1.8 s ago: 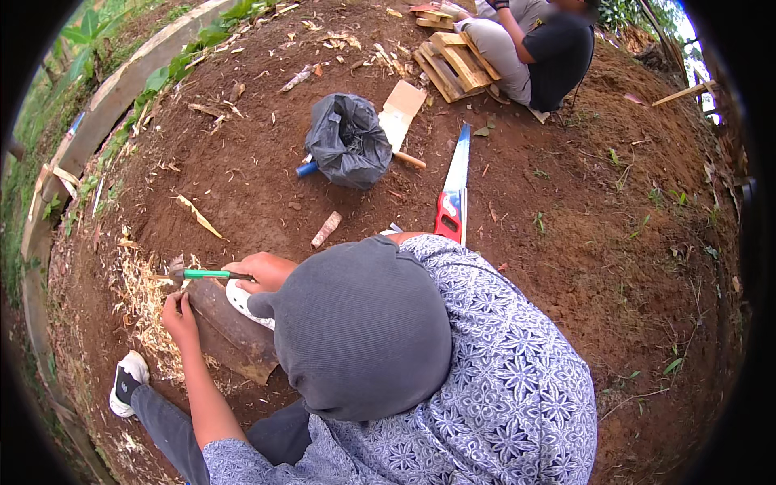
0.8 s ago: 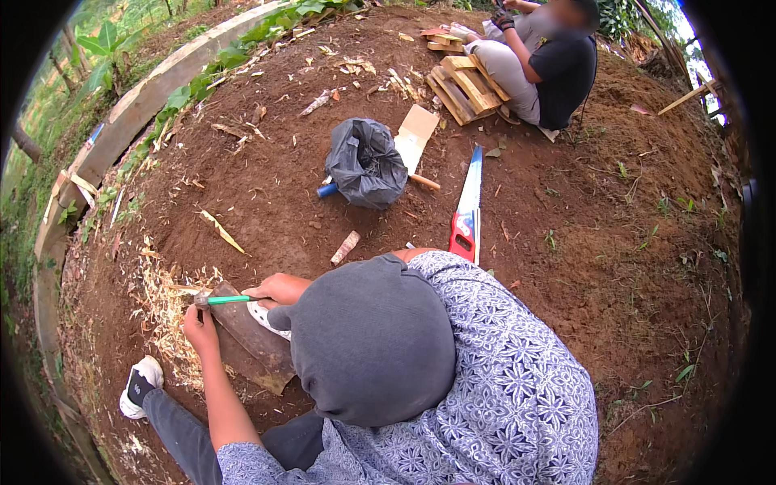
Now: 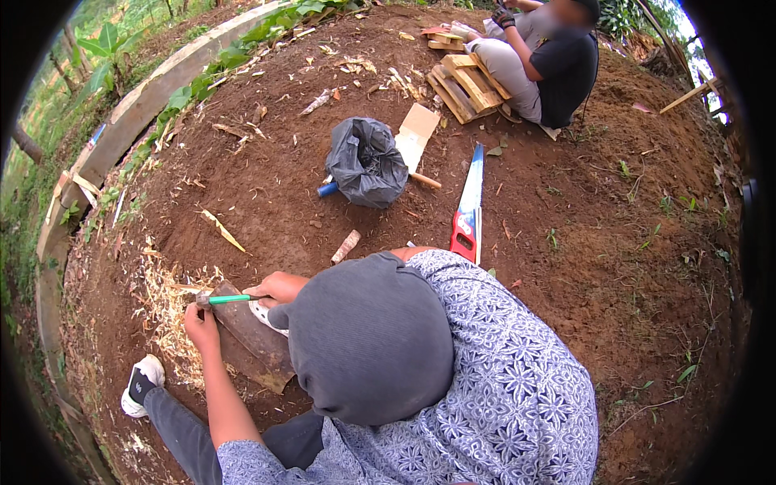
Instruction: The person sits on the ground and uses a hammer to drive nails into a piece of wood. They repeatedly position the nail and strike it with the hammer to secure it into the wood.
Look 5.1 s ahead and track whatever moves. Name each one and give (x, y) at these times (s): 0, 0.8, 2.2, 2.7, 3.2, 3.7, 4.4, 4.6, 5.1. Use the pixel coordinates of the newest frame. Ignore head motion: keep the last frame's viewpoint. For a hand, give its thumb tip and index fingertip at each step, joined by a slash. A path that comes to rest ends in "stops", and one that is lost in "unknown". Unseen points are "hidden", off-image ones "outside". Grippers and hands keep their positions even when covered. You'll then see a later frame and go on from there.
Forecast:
green-handled claw hammer: (228, 298) (224, 291) (227, 296) (225, 296) (218, 293) (210, 284) (243, 265) (242, 276) (244, 267)
left hand: (206, 306)/(204, 311) (209, 303)/(206, 307) (208, 302)/(207, 308) (209, 301)/(206, 303) (206, 301)/(205, 306) (209, 301)/(208, 307) (218, 292)/(215, 296) stops
right hand: (263, 301)/(243, 292) (262, 299)/(243, 288) (262, 301)/(244, 290) (261, 301)/(242, 290) (255, 299)/(234, 287) (249, 296)/(228, 280) (274, 277)/(257, 263) (274, 278)/(255, 269) (276, 274)/(261, 262)

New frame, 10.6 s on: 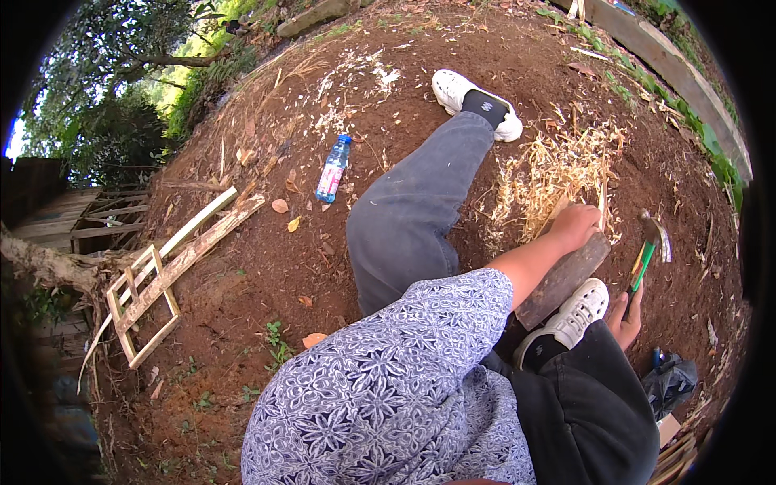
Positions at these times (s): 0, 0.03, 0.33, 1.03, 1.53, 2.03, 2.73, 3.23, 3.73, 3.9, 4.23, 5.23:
green-handled claw hammer: (644, 263) (637, 263) (647, 263) (641, 259) (631, 263) (631, 261) (640, 262) (617, 264) (644, 261) (650, 269) (636, 293) hidden
brown wooden plank with pale underside: (557, 211) (557, 211) (557, 211) (557, 211) (557, 211) (557, 211) (557, 211) (557, 211) (557, 211) (557, 211) (557, 211) (558, 243)
left hand: (597, 232)/(593, 226) (597, 232)/(592, 226) (598, 231)/(593, 225) (593, 228)/(586, 222) (594, 228)/(588, 223) (595, 229)/(588, 222) (594, 228)/(588, 222) (594, 230)/(588, 224) (593, 229)/(588, 222) (592, 234)/(591, 220) (555, 229)/(541, 199) (552, 249)/(549, 235)
right hand: (618, 296)/(628, 279) (615, 296)/(625, 278) (622, 294)/(634, 276) (617, 294)/(632, 275) (610, 294)/(624, 274) (613, 295)/(629, 275) (620, 294)/(638, 274) (606, 298)/(622, 277) (621, 294)/(638, 274) (628, 299)/(642, 283) (617, 319)/(620, 316) (606, 245)/(611, 223)

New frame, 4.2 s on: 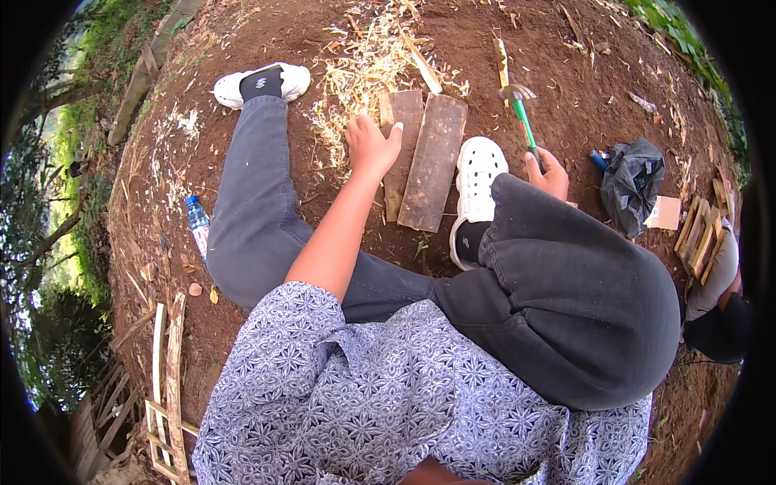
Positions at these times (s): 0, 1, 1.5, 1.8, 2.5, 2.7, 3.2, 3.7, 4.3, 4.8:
dark brown wooden plank: (433, 162) (436, 161) (437, 164) (430, 172) (438, 172) (441, 175) stops
brown wooden plank with pale underside: (401, 152) (361, 175) (351, 180) (364, 183) (415, 180) (433, 179) (433, 177) (404, 159) (444, 173) (436, 172)
left hand: (399, 128)/(367, 115) (412, 146)/(401, 137) (416, 152)/(407, 134) (424, 150)/(413, 120) (424, 157)/(421, 127) (425, 160)/(423, 131) (401, 146)/(403, 121) (375, 129)/(348, 126) (423, 161)/(382, 124) (427, 157)/(398, 122)
right hand: (528, 156)/(529, 151) (465, 102)/(456, 80) (467, 105)/(458, 85) (463, 106)/(454, 87) (461, 118)/(456, 101) (459, 121)/(454, 105) (457, 120)/(453, 106) (456, 120)/(453, 105) (460, 120)/(454, 104) (465, 122)/(461, 104)

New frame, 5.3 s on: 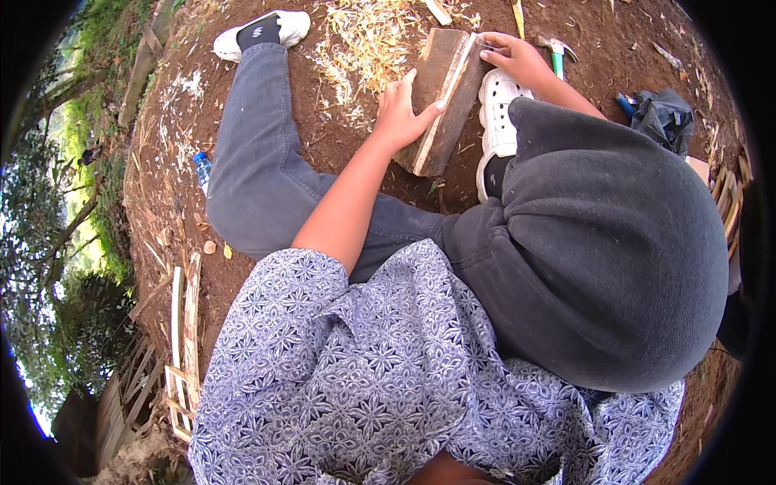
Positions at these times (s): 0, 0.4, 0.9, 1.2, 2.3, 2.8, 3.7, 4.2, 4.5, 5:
left hand: (441, 108)/(410, 71) (435, 106)/(413, 71) (405, 150)/(426, 112) (411, 161)/(435, 114) (405, 162)/(430, 112) (408, 164)/(443, 118) (429, 150)/(453, 105) (428, 151)/(447, 108) (427, 152)/(444, 107) (427, 149)/(452, 109)
right hand: (482, 54)/(478, 37) (478, 55)/(475, 37) (474, 54)/(473, 41) (478, 56)/(477, 44) (479, 53)/(470, 36) (478, 53)/(469, 39) (473, 37)/(467, 23) stops

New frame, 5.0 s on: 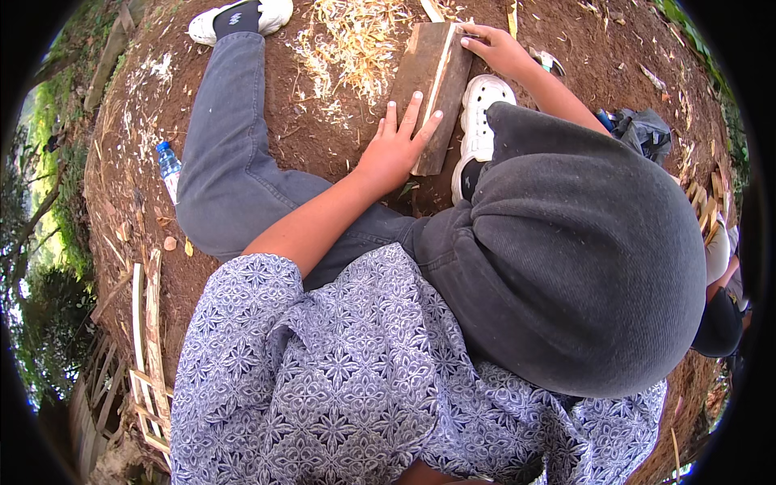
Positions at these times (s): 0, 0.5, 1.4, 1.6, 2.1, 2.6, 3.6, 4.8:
green-handled claw hammer: (546, 63) (546, 63) (546, 63) (546, 63) (553, 108) (684, 186) (469, 165) (533, 146)
brown wooden plank with pale underside: (417, 86) (416, 87) (415, 87) (415, 86) (413, 86) (413, 82) (414, 76) (411, 70)
left hand: (403, 149)/(434, 110) (407, 149)/(432, 114) (406, 153)/(433, 117) (404, 153)/(433, 116) (404, 152)/(431, 112) (421, 153)/(440, 107) (430, 152)/(441, 100) (424, 145)/(435, 99)
right hand: (462, 41)/(458, 28) (462, 41)/(460, 26) (501, 36)/(497, 28) (564, 80)/(561, 79) (557, 101)/(556, 103) (674, 135)/(665, 129) (480, 63)/(474, 64) (483, 65)/(475, 63)

